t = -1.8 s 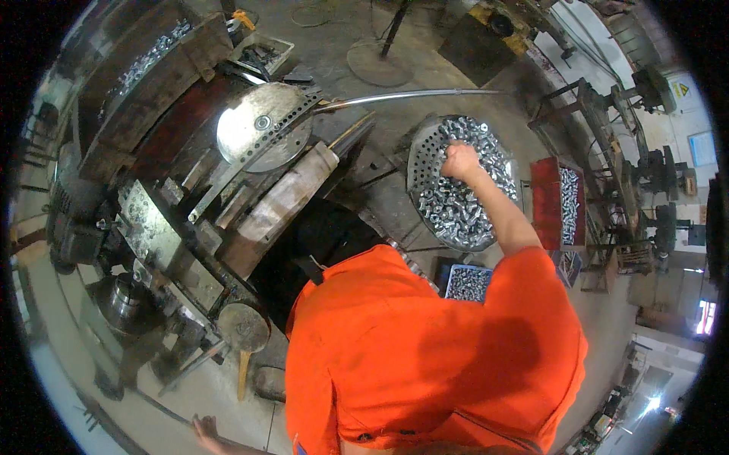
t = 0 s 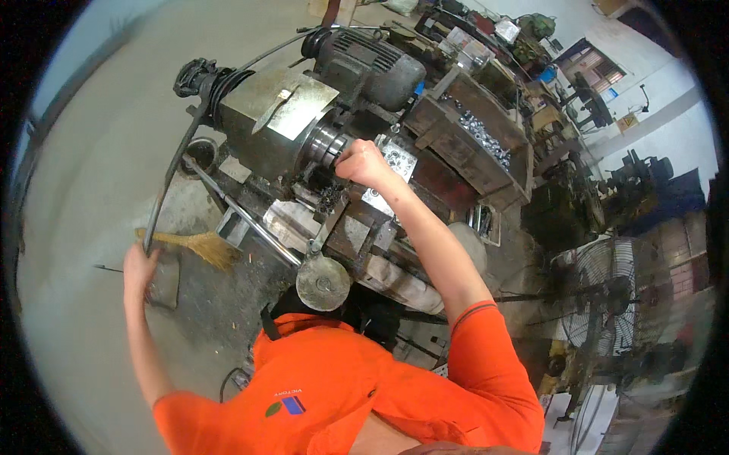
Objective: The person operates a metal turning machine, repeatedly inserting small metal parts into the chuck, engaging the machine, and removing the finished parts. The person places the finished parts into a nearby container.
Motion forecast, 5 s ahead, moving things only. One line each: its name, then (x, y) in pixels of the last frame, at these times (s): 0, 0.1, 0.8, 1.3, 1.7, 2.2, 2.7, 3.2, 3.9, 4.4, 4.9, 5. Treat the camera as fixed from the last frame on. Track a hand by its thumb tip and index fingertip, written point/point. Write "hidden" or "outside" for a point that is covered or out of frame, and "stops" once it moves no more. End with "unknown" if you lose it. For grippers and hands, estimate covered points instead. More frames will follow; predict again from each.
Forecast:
long curved metal clamping lever: (169, 176) (168, 179) (132, 171) (140, 191) (140, 191) (140, 191) (140, 191) (140, 191) (140, 191) (140, 191) (139, 187) (133, 182)
long steel carriage feed lever: (509, 344) (509, 344) (509, 344) (509, 344) (492, 336) (444, 356) (451, 350) (507, 330) stops
lathe carriage with steel tool block: (391, 173) (391, 173) (391, 173) (391, 173) (374, 176) (362, 169) (360, 169) (378, 176) (391, 174) stops
left hand: (156, 250)/(145, 249) (155, 249)/(146, 250) (107, 210)/(104, 205) (217, 234)/(213, 223) (205, 212)/(199, 205) (213, 176)/(210, 189) (212, 177)/(207, 190) (210, 178)/(211, 191) (229, 230)/(218, 228) (213, 222)/(207, 213) (124, 205)/(119, 220) (120, 199)/(117, 216)
right hand: (342, 167)/(342, 164) (345, 161)/(349, 161) (371, 163)/(369, 159) (478, 294)/(477, 286) (488, 353)/(498, 346) (428, 374)/(426, 373) (426, 373)/(431, 366) (491, 329)/(507, 321) (425, 339)/(430, 330) (433, 243)/(435, 225) (337, 169)/(342, 165) (335, 169)/(340, 164)

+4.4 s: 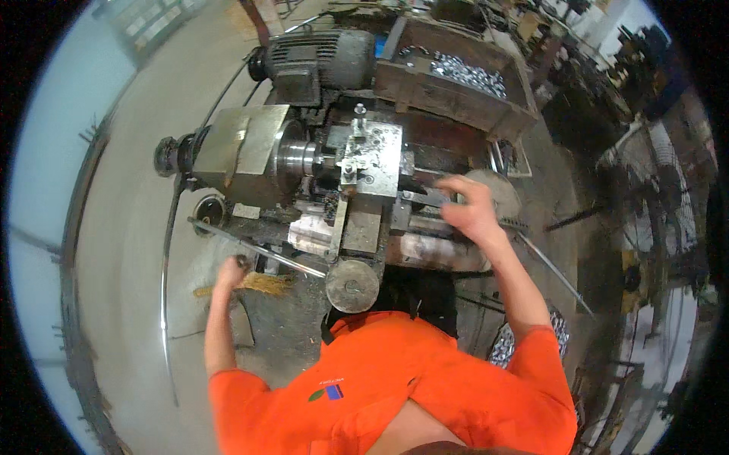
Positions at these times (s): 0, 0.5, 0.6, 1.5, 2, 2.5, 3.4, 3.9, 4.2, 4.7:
long curved metal clamping lever: (164, 273) (168, 266) (161, 265) (188, 236) (185, 230) (171, 235) (169, 226) (172, 231) (173, 234) (187, 252)
small shiny metal part: (325, 160) (320, 159) (317, 158) (373, 124) hidden hidden hidden hidden hidden hidden
small shiny metal part: hidden hidden hidden hidden hidden hidden (521, 330) (537, 297) (482, 237) (332, 153)
left hand: (247, 263)/(240, 257) (164, 285)/(166, 298) (158, 282)/(163, 296) (203, 275)/(202, 279) (203, 273)/(202, 276) (175, 264)/(179, 262) (178, 259)/(183, 256) (211, 234)/(214, 234) (192, 253)/(194, 252) (205, 311)/(197, 309)
right hand: (445, 207)/(441, 187) (323, 174)/(328, 166) (322, 174)/(327, 166) (377, 141)/(384, 134) (442, 117)/(439, 96) (553, 283)/(556, 281) (518, 333)/(523, 332) (536, 309)/(532, 302) (501, 264)/(493, 253) (346, 176)/(340, 170)

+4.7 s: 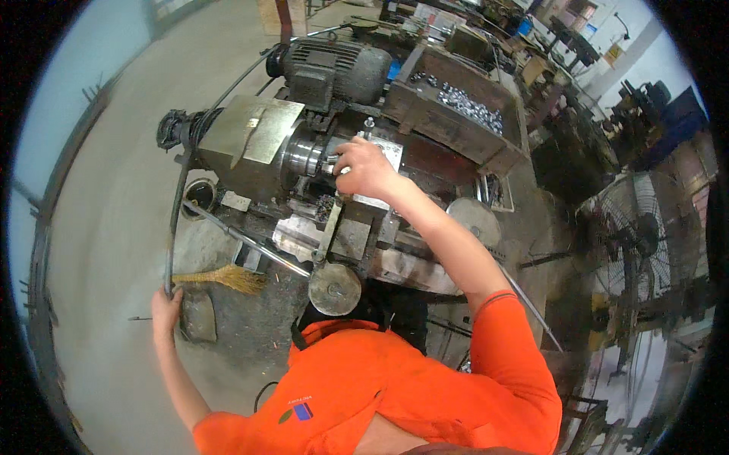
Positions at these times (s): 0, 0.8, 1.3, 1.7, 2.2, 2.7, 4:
long curved metal clamping lever: (173, 227) (169, 230) (135, 227) (147, 242) stops
long steel carriage feed lever: (532, 307) (532, 307) (532, 307) (532, 307) (524, 303) (476, 339) (529, 302)
steel cross-slide lever with round hub: (246, 239) (246, 239) (246, 239) (246, 239) (246, 239) (237, 238) (232, 242)
lathe carriage with steel tool block: (378, 168) (378, 168) (378, 168) (378, 168) (361, 174) (351, 168) (355, 175)
left hand: (179, 292)/(170, 289) (162, 287)/(155, 288) (125, 259)/(120, 260) (240, 262)/(232, 258) (218, 247)/(212, 240) (215, 209)/(215, 215) (206, 227)/(210, 235)
right hand: (347, 182)/(342, 176) (327, 162)/(334, 163) (337, 168)/(338, 163) (475, 235)/(473, 226) (523, 315)/(530, 310) (469, 357)/(470, 357) (496, 309)/(519, 291)

